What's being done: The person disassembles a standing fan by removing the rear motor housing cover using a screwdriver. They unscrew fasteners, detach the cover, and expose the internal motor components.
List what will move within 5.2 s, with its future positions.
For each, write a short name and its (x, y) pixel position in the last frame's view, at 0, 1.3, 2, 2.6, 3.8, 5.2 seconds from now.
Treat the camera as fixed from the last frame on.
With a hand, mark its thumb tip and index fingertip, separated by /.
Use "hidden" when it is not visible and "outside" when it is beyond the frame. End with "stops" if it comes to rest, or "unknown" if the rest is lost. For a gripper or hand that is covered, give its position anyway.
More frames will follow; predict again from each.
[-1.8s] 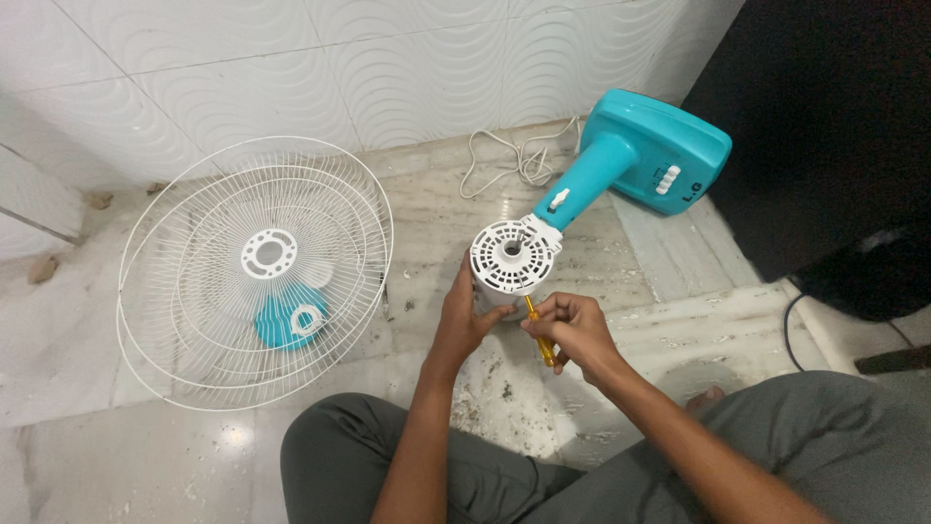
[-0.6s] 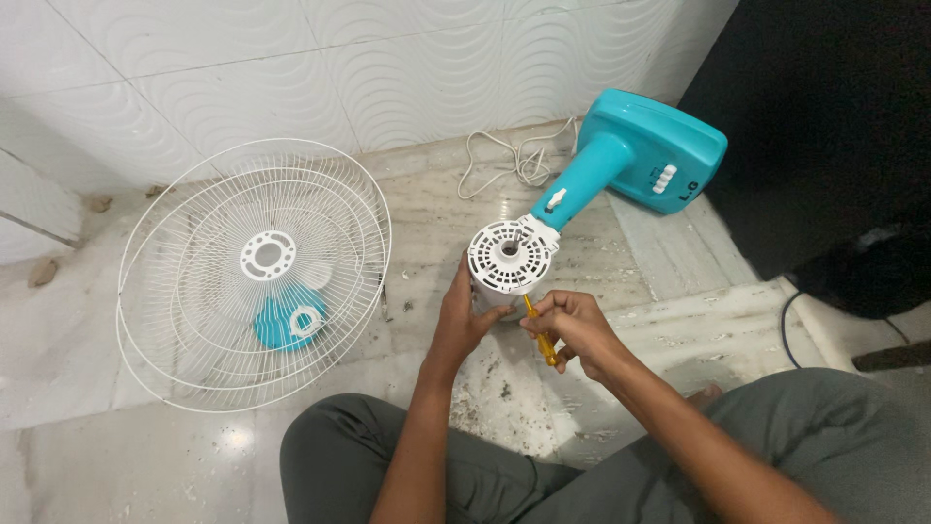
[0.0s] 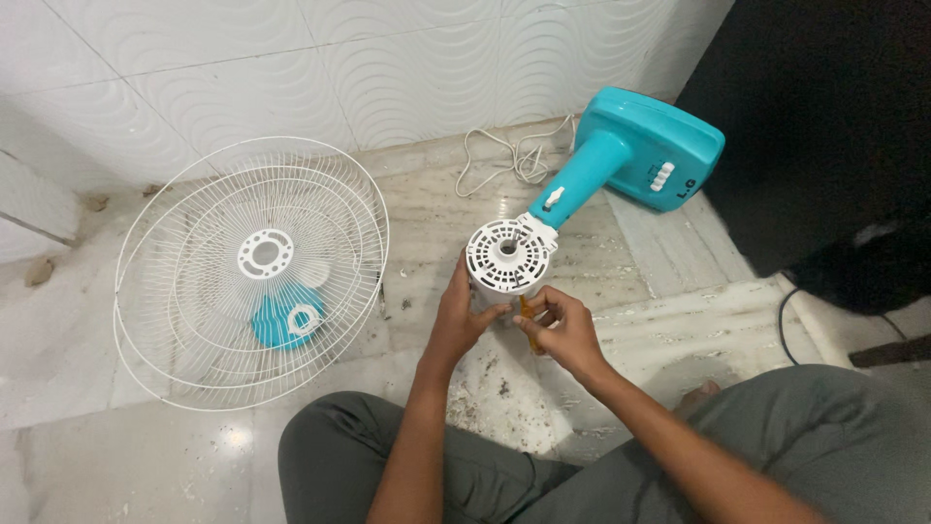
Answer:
teal fan body with white motor housing: (576, 182) (574, 183) (572, 182) (572, 184) (571, 182) (605, 212)
yellow screwdriver: (529, 323) (520, 309) (529, 330) (535, 322) (560, 287) (560, 289)
right hand: (517, 321)/(525, 315) (510, 319)/(517, 312) (514, 323)/(525, 322) (520, 312)/(529, 312) (555, 286)/(552, 279) (540, 288)/(538, 295)

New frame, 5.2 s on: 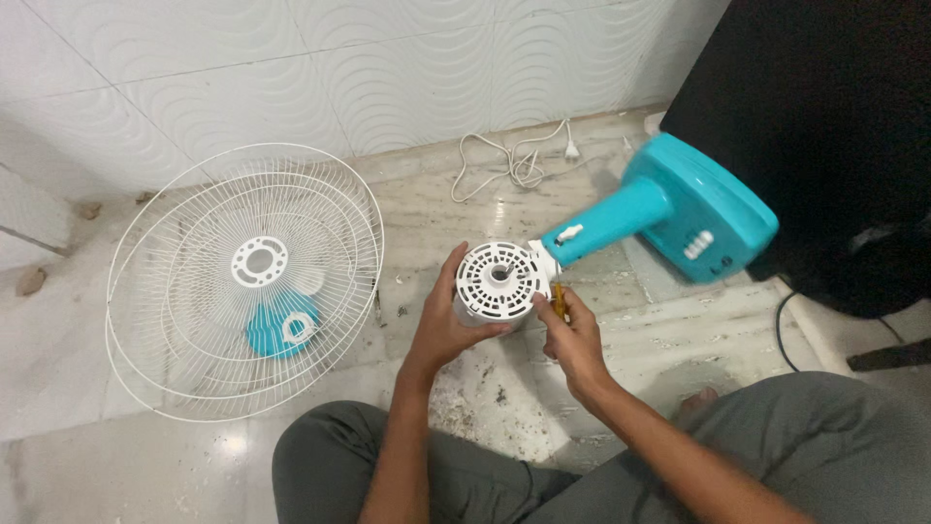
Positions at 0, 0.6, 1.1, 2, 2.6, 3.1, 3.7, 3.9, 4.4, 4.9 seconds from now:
teal fan body with white motor housing: (604, 221) (628, 276) (618, 274) (619, 276) (614, 278) stops
yellow screwdriver: (559, 300) (576, 254) (555, 236) (549, 251) (537, 254) (529, 256) (527, 251) stops
right hand: (538, 298)/(536, 306) (583, 257)/(577, 254) (550, 254)/(540, 247) (538, 264)/(527, 259) (526, 268)/(513, 264) (516, 267)/(504, 265) (514, 265)/(501, 262) (513, 265)/(500, 262) (517, 268)/(502, 264) (522, 261)/(507, 254)

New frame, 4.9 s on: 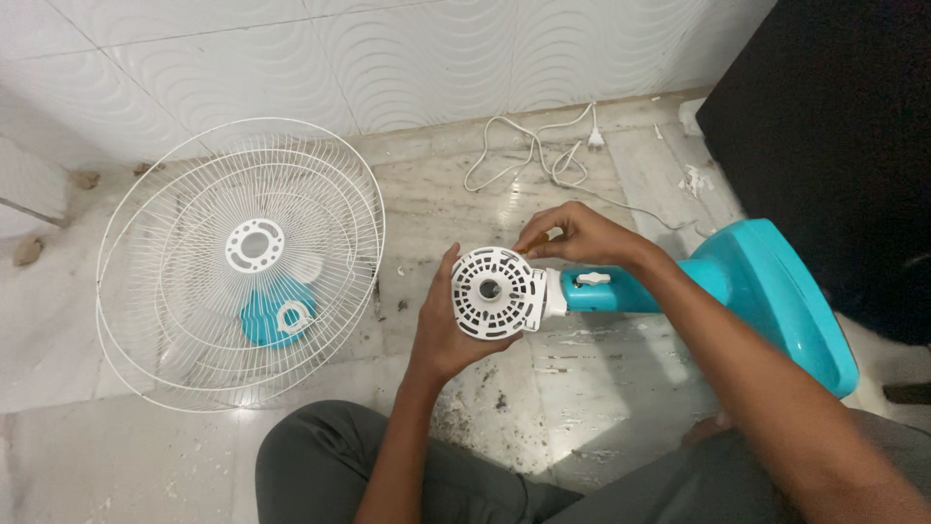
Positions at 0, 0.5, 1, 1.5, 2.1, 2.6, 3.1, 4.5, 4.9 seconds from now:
teal fan body with white motor housing: (630, 290) (629, 289) (629, 291) (629, 290) (630, 288) (629, 286) (652, 291) (641, 289) (643, 289)
yellow screwdriver: (537, 242) (544, 236) (538, 240) (537, 246) (540, 247) (565, 211) (529, 240) (537, 244) (529, 252)
left hand: (520, 338)/(453, 242) (522, 339)/(460, 244) (521, 339)/(467, 248) (522, 337)/(468, 247) (526, 335)/(466, 242) (524, 327)/(449, 245) (533, 350)/(490, 261) stops
right hand: (530, 259)/(515, 251) (536, 254)/(519, 247) (539, 251)/(523, 245) (535, 260)/(523, 251) (540, 260)/(524, 253) (558, 222)/(545, 215) (527, 250)/(514, 241) (540, 253)/(525, 246) (532, 260)/(515, 253)

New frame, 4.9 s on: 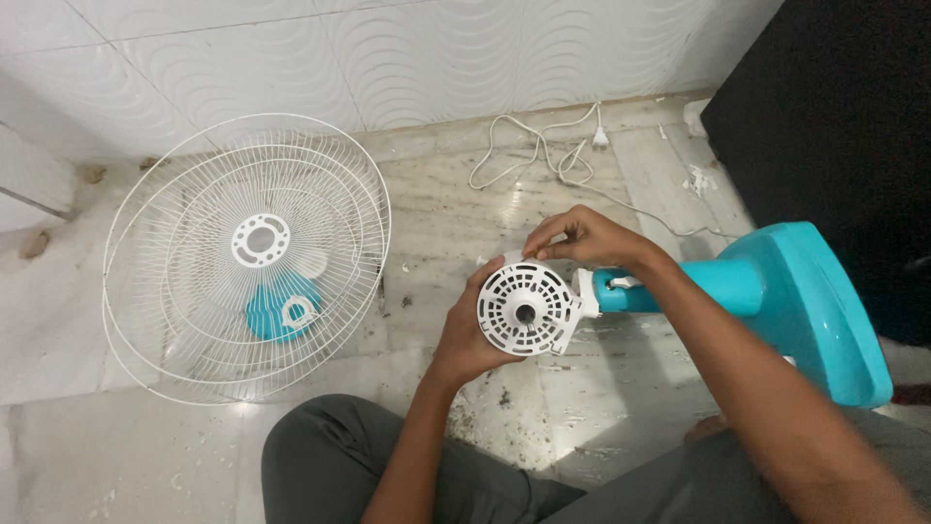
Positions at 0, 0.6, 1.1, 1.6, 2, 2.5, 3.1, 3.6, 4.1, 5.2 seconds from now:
yellow screwdriver: (535, 252) (533, 256) (555, 247) (550, 232) (542, 237) (530, 245) (524, 244) (525, 243) (525, 245) (534, 241)
right hand: (538, 260)/(522, 252) (536, 262)/(520, 256) (562, 260)/(544, 259) (549, 241)/(524, 232) (541, 248)/(523, 249) (532, 260)/(507, 258) (537, 254)/(513, 254) (548, 252)/(516, 252) (552, 257)/(517, 253) (525, 252)/(508, 248)

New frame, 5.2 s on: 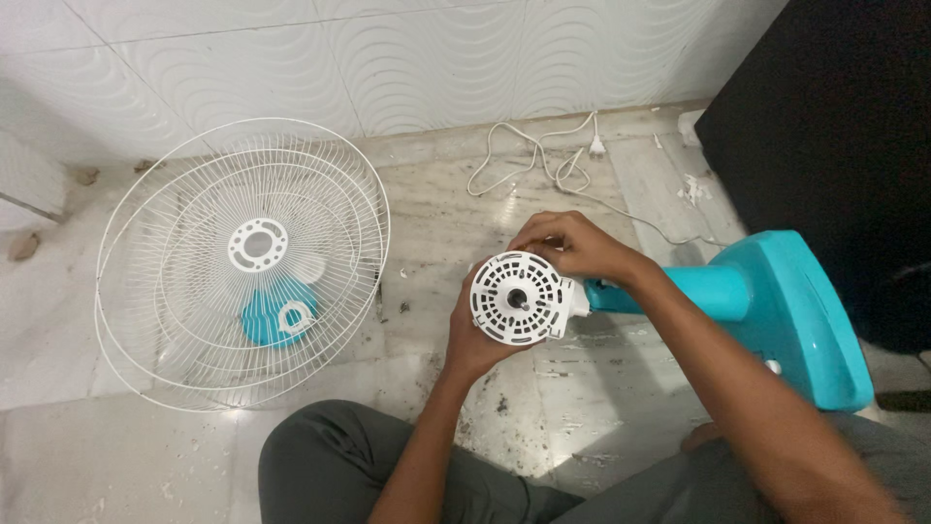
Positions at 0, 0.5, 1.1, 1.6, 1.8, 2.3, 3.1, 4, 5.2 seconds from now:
teal fan body with white motor housing: (649, 293) (650, 296) (649, 296) (646, 293) (647, 293) (648, 286) (590, 210) (526, 185) (540, 191)
yellow screwdriver: (535, 243) hidden hidden (541, 241) (550, 236) (648, 206) (585, 270) hidden (551, 351)
left hand: (544, 340)/(493, 260) (543, 338)/(497, 261) (545, 341)/(497, 262) (542, 332)/(496, 256) (543, 328)/(501, 253) (546, 314)/(500, 251) (531, 322)/(451, 277) (582, 341)/(499, 280) (534, 321)/(546, 292)
right hand: (526, 255)/(509, 250) (549, 256)/(517, 249) (558, 264)/(521, 245) (536, 251)/(520, 241) (552, 247)/(539, 238) (652, 203)/(634, 205) (565, 248)/(580, 224) (554, 221)/(537, 235) (540, 358)/(551, 348)

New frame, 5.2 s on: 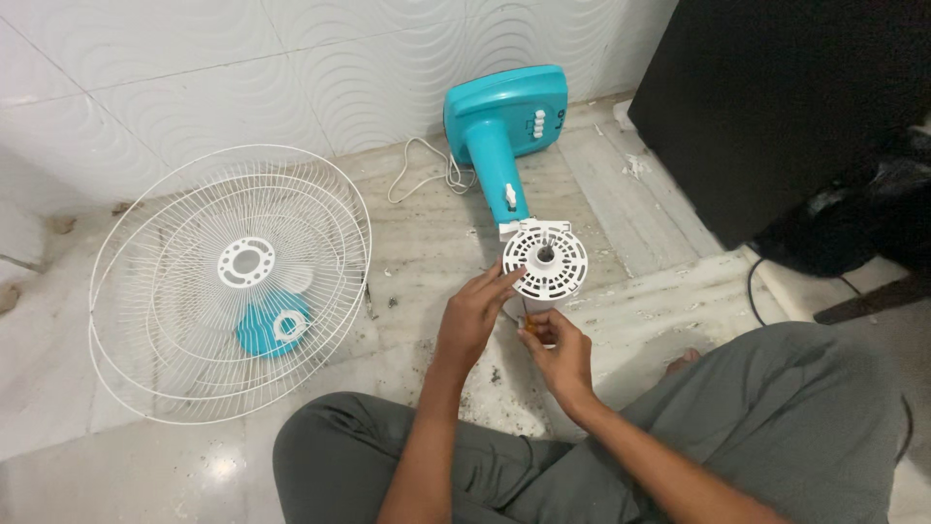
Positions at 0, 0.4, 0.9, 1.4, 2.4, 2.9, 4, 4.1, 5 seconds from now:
right hand: (522, 331)/(531, 322) (519, 331)/(524, 324) (516, 331)/(522, 329) (520, 333)/(513, 324) (532, 317)/(529, 306) (529, 318)/(525, 307) (538, 314)/(528, 308) (540, 316)/(531, 313) (528, 329)/(535, 362)

